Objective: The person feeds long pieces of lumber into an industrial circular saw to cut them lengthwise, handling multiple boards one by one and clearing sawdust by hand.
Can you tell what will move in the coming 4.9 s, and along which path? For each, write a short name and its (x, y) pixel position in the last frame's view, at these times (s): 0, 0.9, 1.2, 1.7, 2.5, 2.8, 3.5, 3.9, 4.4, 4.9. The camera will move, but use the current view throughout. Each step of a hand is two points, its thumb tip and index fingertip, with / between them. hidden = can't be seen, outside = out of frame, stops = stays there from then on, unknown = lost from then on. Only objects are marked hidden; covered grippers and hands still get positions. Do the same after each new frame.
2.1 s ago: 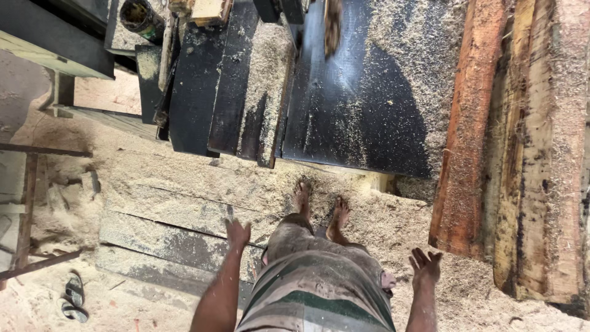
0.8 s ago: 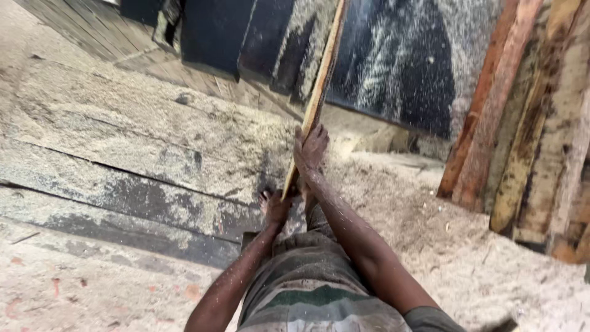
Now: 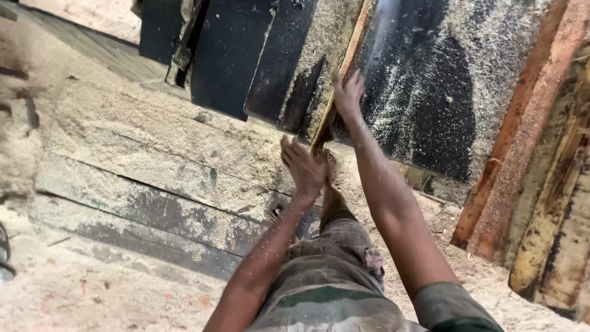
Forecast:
thin dark bark-edged board: (344, 72) (322, 49) hidden hidden hidden hidden hidden hidden hidden hidden
long reddish-orange lumber slab: (525, 124) (525, 124) (525, 124) (514, 162) (345, 212) (308, 214) (324, 116) (357, 16) (342, 22) (354, 34)
left hand: (327, 144)/(293, 131) (324, 92)/(296, 49) (324, 167)/(306, 139) (414, 229)/(403, 214) (296, 296)/(296, 285) (264, 321)/(267, 313) (278, 226)/(271, 207) (314, 135)/(300, 106) (324, 96)/(304, 68) (247, 208)/(236, 206)
right hand: (332, 75)/(356, 71) (376, 202)/(383, 191) (449, 300)/(432, 283) (459, 256)/(448, 238) (323, 278)/(341, 257) (294, 290)/(314, 273) (311, 189)/(328, 179) (344, 103)/(350, 104) (348, 63)/(359, 58) (354, 95)/(359, 84)

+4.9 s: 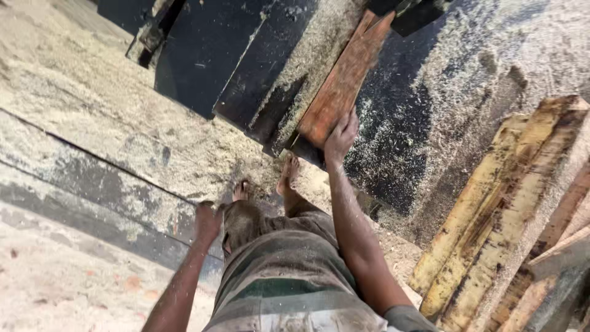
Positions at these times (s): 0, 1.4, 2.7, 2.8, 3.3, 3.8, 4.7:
long reddish-orange lumber slab: (353, 65) (367, 79) (300, 106) (311, 86) (333, 70) (315, 81) hidden
left hand: (225, 201)/(213, 198) (234, 215)/(220, 223) (237, 213)/(227, 200) (242, 208)/(233, 177) (287, 153)/(287, 122) (253, 159)/(270, 143) (240, 75)/(224, 53)
right hand: (346, 116)/(350, 108) (357, 137)/(391, 130) (256, 144)/(300, 132) (254, 143)/(302, 129) (293, 99)/(340, 91) (304, 148)/(312, 133) (402, 22)/(409, 23)

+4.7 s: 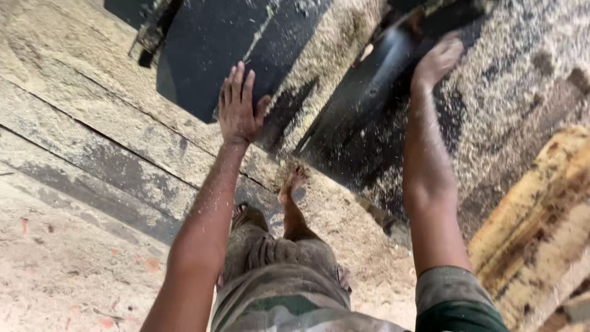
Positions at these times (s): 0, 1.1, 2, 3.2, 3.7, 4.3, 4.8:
long reddish-orange lumber slab: hidden (332, 197) (358, 144) (364, 87) (388, 34) (417, 44) (379, 165)
left hand: (266, 99)/(249, 73) (278, 266)/(281, 243) (303, 248)/(290, 205) (318, 158)/(328, 135) (262, 114)/(255, 87) (268, 130)/(259, 110) (350, 236)/(340, 233)
right hand: (458, 38)/(465, 36) (302, 203)/(337, 203) (304, 161)/(340, 153) (354, 144)/(358, 128) (424, 40)/(424, 43) (354, 232)/(371, 225) (323, 313)/(324, 315)

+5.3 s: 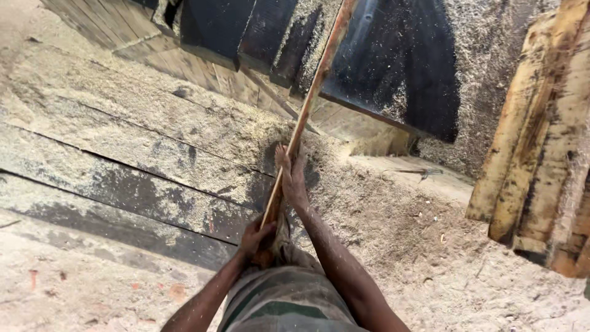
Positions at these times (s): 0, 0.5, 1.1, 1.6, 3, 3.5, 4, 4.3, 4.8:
long reddish-orange lumber slab: (312, 97) (340, 43) outside outside hidden hidden hidden hidden hidden
pale pinkish bark-stained lumber slab: (560, 143) (560, 143) (560, 143) (560, 143) (406, 111) (328, 110) (341, 64) (348, 47) outside
left hand: (273, 224)/(274, 215) (298, 163)/(296, 162) (354, 48)/(342, 5) (355, 57)/(342, 13) (353, 205)/(335, 169) (291, 213)/(280, 189) (302, 170)/(292, 162) (309, 156)/(296, 147) (351, 91)/(330, 45)
right hand: (288, 156)/(301, 140) (314, 96)/(332, 88) (345, 20)/(351, 13) (375, 107)/(388, 94) (367, 158)/(368, 149) (287, 171)/(323, 150) (298, 131)/(334, 113) (306, 120)/(343, 101) (329, 72)/(365, 57)

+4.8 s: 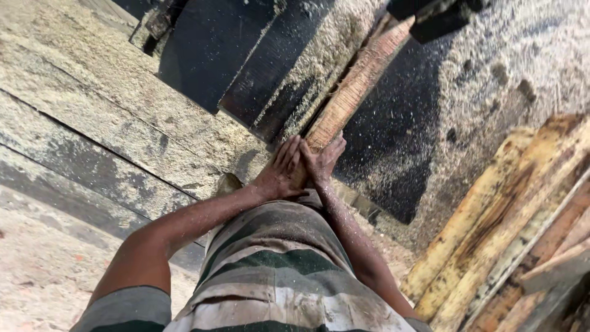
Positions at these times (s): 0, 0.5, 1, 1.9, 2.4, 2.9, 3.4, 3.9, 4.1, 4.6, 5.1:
pale pinkish bark-stained lumber slab: (355, 88) (380, 50) (362, 70) (396, 34) (392, 38) (402, 52) (416, 71) (375, 116) (344, 139) (326, 123) (363, 71)
left hand: (310, 191)/(301, 145) (345, 134)/(334, 85) (310, 140)/(319, 120) (355, 86)/(362, 69) (285, 160)/(292, 144) (209, 211)/(205, 209) (215, 209)/(211, 199) (262, 208)/(262, 200) (280, 213)/(276, 193) (261, 205)/(253, 201) (309, 170)/(295, 121)
right hand: (302, 143)/(341, 137) (335, 94)/(375, 87) (342, 124)/(351, 114) (390, 69)/(391, 64) (419, 25)/(418, 34) (333, 106)/(344, 81) (338, 176)/(336, 168) (350, 132)/(387, 127) (304, 169)/(343, 162) (264, 176)/(308, 166) (296, 129)/(340, 118)

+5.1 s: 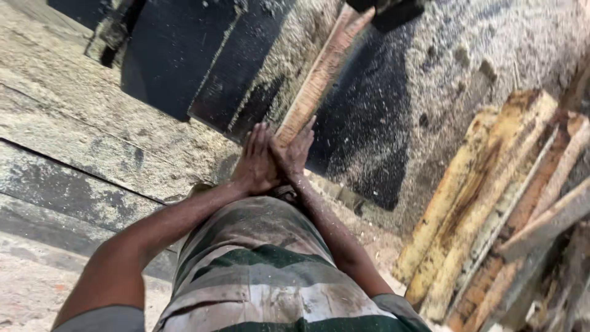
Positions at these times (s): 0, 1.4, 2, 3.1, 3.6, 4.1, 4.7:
pale pinkish bark-stained lumber slab: (323, 74) (343, 40) (347, 31) (328, 159) (267, 176) (303, 66) (323, 35)
left hand: (287, 178)/(265, 131) (297, 111)/(308, 88) (268, 141)/(271, 122) (241, 250)/(237, 233) (227, 247)/(224, 238) (259, 173)/(249, 156) (293, 142)/(284, 103)
right hand: (270, 137)/(312, 120) (334, 89)/(335, 84) (377, 17)/(379, 19) (309, 162)/(338, 157) (243, 193)/(275, 189) (269, 105)/(293, 97) (304, 65)/(323, 59)

